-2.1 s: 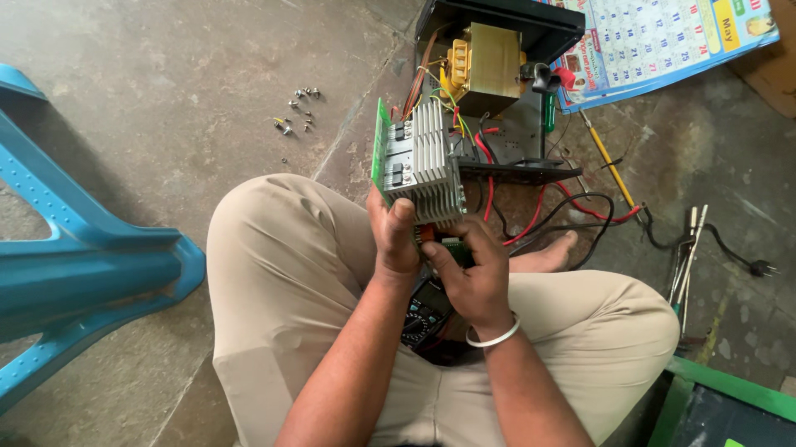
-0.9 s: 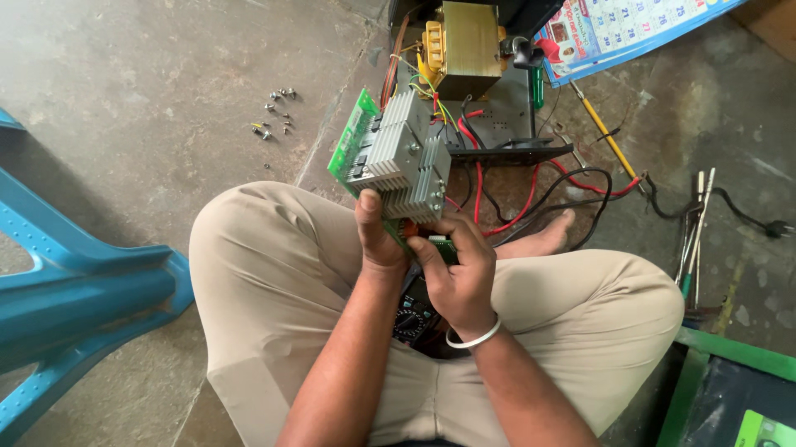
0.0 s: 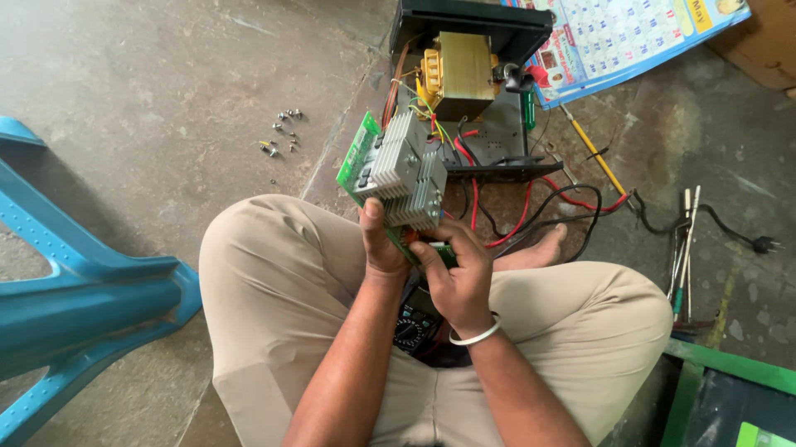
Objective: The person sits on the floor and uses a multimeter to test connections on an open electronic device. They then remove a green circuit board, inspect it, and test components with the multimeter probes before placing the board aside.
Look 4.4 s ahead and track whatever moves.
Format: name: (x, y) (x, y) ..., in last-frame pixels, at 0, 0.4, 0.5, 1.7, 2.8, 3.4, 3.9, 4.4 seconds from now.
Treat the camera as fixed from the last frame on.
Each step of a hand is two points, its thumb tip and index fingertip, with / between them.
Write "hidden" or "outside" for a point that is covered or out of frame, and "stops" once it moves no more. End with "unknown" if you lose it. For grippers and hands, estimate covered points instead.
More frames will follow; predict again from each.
green circuit board with heat sinks: (400, 192) (397, 189) (398, 191) (398, 206) (396, 209) (417, 204) (451, 221) (437, 219)
left hand: (370, 207)/(397, 175) (366, 204)/(400, 176) (368, 207)/(399, 176) (340, 173)/(385, 162) (334, 176)/(401, 170) (385, 183)/(428, 159) (416, 196)/(456, 155) (379, 198)/(436, 185)
right hand: (415, 244)/(424, 230) (415, 244)/(426, 229) (416, 243)/(428, 228) (486, 207)/(463, 201) (463, 229)/(453, 210) (443, 250)/(451, 191) (441, 255)/(436, 220) (423, 267)/(424, 213)

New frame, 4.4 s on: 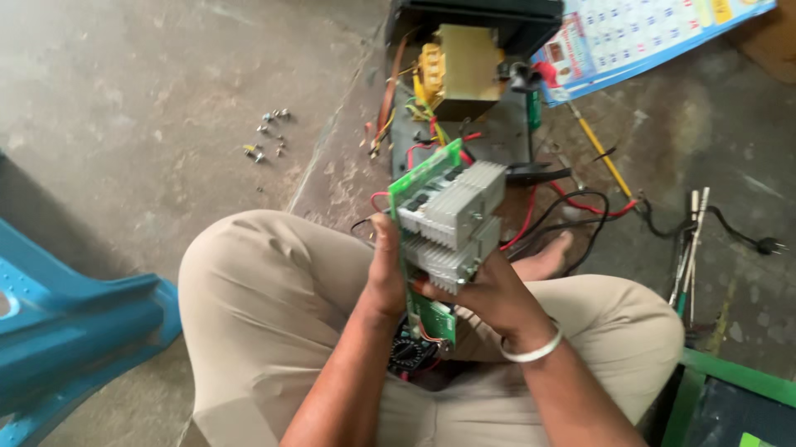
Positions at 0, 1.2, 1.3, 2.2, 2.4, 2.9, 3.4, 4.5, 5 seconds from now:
green circuit board with heat sinks: (438, 238) (435, 242) (448, 244) (471, 224) (463, 222) (473, 215) (477, 223) stops
left hand: (374, 218)/(436, 198) (345, 197)/(397, 167) (364, 196)/(427, 176) (443, 244)/(451, 205) (441, 232)/(447, 203) (459, 232)/(448, 197) (461, 236)/(453, 205) stops
right hand: (423, 293)/(424, 230) (493, 273)/(466, 219) (500, 273)/(472, 217) (539, 241)/(508, 201) (516, 250)/(511, 205) (473, 256)/(486, 236) (473, 256)/(478, 234) (474, 253)/(480, 229) (466, 258)/(484, 236)

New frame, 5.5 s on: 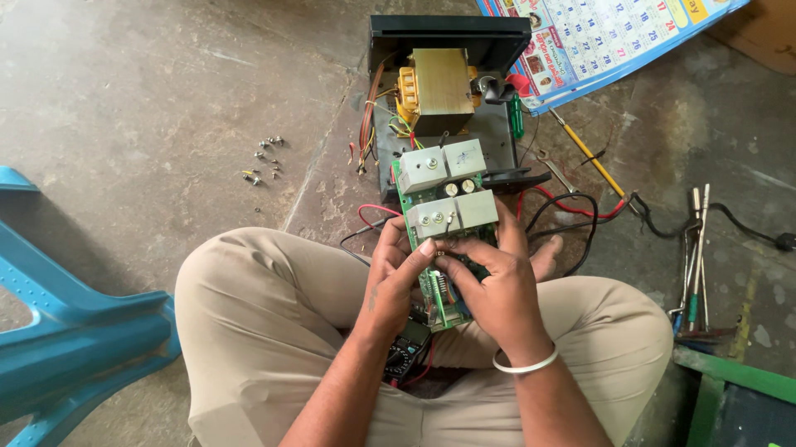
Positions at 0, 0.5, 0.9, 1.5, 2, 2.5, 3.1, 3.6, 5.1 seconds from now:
green circuit board with heat sinks: (448, 230) (447, 229) (444, 231) (444, 230) (441, 230) (443, 231) (437, 226) (409, 210) (387, 206)
left hand: (429, 245)/(427, 220) (424, 244)/(424, 219) (423, 247)/(422, 219) (422, 245)/(421, 217) (421, 247)/(418, 219) (422, 251)/(420, 219) (406, 239)/(408, 212) (379, 226)/(384, 191) (361, 221)/(366, 188)
right hand: (437, 263)/(442, 241) (436, 268)/(439, 241) (432, 269)/(444, 244) (435, 265)/(433, 240) (431, 269)/(442, 242) (434, 264)/(441, 244) (568, 254)/(558, 238) (555, 350)/(544, 338) (615, 238)/(615, 240)

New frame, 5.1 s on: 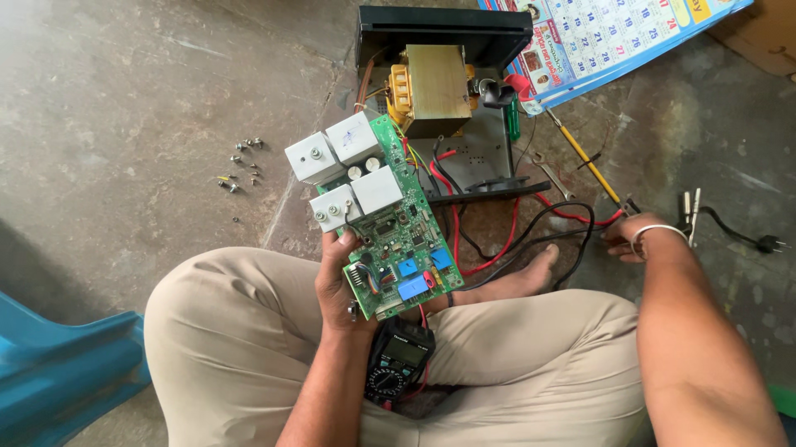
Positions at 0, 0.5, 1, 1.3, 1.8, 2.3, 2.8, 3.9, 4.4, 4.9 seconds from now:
green circuit board with heat sinks: (376, 216) (394, 217) (411, 233) (441, 257) (467, 283) (489, 184) (551, 126) (460, 149) stops
left hand: (347, 236)/(352, 195) (364, 238)/(372, 206) (378, 240)/(394, 202) (400, 252)/(427, 214) (359, 228)/(456, 237) (382, 218)/(390, 201) (379, 221)/(392, 208) (382, 223)/(394, 208) (396, 222)/(403, 239) (382, 220)/(399, 219)
right hand: (604, 234)/(604, 236) (604, 237)/(600, 240) (724, 157)/(736, 138) (573, 179)/(550, 153) (550, 194)/(525, 177) (578, 186)/(591, 151) (605, 184)/(611, 161) (509, 198)/(522, 169) (520, 189)/(518, 172) (549, 174)/(553, 162)

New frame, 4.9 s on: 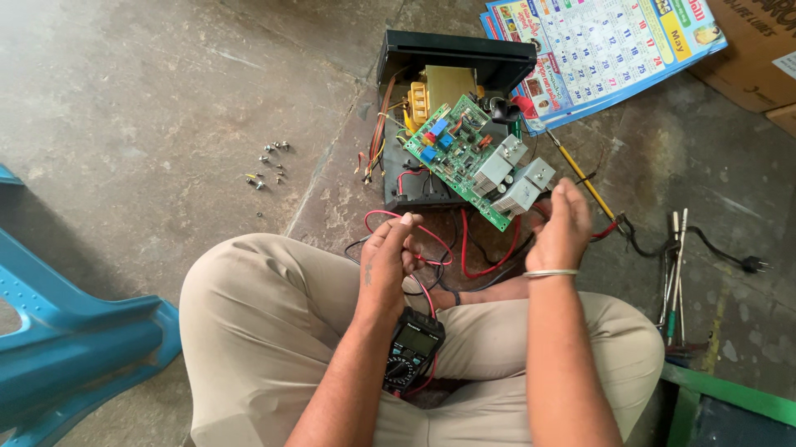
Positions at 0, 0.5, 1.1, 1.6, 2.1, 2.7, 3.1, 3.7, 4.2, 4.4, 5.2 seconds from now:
green circuit board with heat sinks: (478, 161) (476, 163) (475, 165) (471, 159) (463, 157) (517, 108) (775, 69) (630, 140) (589, 186) (573, 179) (587, 170)
left hand: (406, 218)/(420, 220) (410, 228)/(420, 224) (488, 355)/(473, 342) (501, 385)/(488, 362) (476, 392)/(469, 367) (447, 202)/(439, 190) (463, 175)/(440, 139) (457, 222)/(457, 175) (442, 226)/(460, 193) (446, 228)/(460, 191) (452, 221)/(457, 183)
right hand: (558, 189)/(561, 179) (504, 188)/(548, 131) (520, 165)/(560, 123) (498, 180)/(544, 133) (473, 205)/(521, 128) (549, 151)/(557, 115) (732, 129)/(701, 100) (628, 190)/(686, 143) (611, 219)/(640, 163) (598, 213)/(622, 151) (610, 207)/(639, 144)

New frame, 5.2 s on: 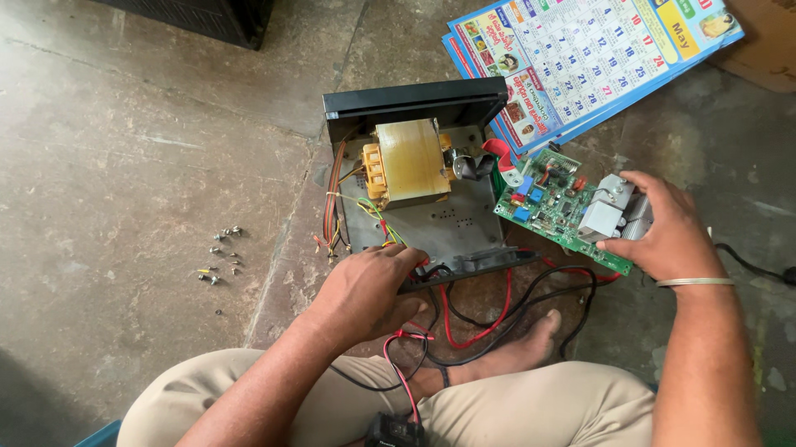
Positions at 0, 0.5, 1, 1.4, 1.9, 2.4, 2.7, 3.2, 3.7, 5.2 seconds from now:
green circuit board with heat sinks: (572, 209) (572, 206) (553, 217) (550, 215) (512, 217) stops
left hand: (418, 309)/(420, 261) (417, 307)/(418, 259) (407, 327)/(426, 271) (408, 326)/(425, 271) (407, 330)/(424, 268) (402, 334)/(424, 268) (402, 325)/(423, 271) stops
right hand: (603, 247)/(628, 176) (605, 247)/(631, 171) (592, 248)/(602, 179) (598, 244)/(590, 181) (564, 239)/(547, 180) (564, 239)/(547, 181) (564, 239)/(548, 182) (569, 238)/(558, 180) (571, 236)/(561, 179) (563, 235)/(550, 181)

